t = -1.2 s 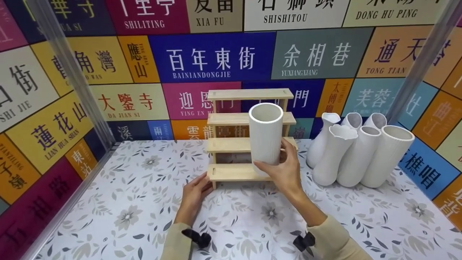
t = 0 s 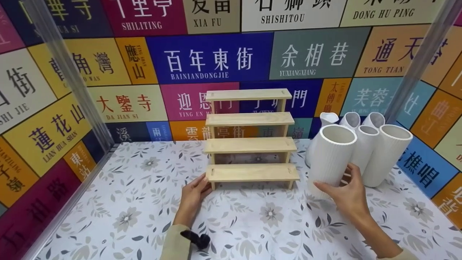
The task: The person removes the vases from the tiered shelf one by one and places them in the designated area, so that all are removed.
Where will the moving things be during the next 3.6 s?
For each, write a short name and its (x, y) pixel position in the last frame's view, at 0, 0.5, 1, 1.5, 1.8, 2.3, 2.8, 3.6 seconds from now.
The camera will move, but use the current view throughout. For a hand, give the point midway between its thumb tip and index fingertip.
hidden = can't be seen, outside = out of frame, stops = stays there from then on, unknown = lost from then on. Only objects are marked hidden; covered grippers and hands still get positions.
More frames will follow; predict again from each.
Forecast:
white ribbed cylindrical vase: (332, 161) (340, 173) (342, 177) (343, 175) stops
right hand: (333, 168) (342, 176) (344, 179) (343, 177) (344, 179) (347, 179) (349, 178) (379, 153)

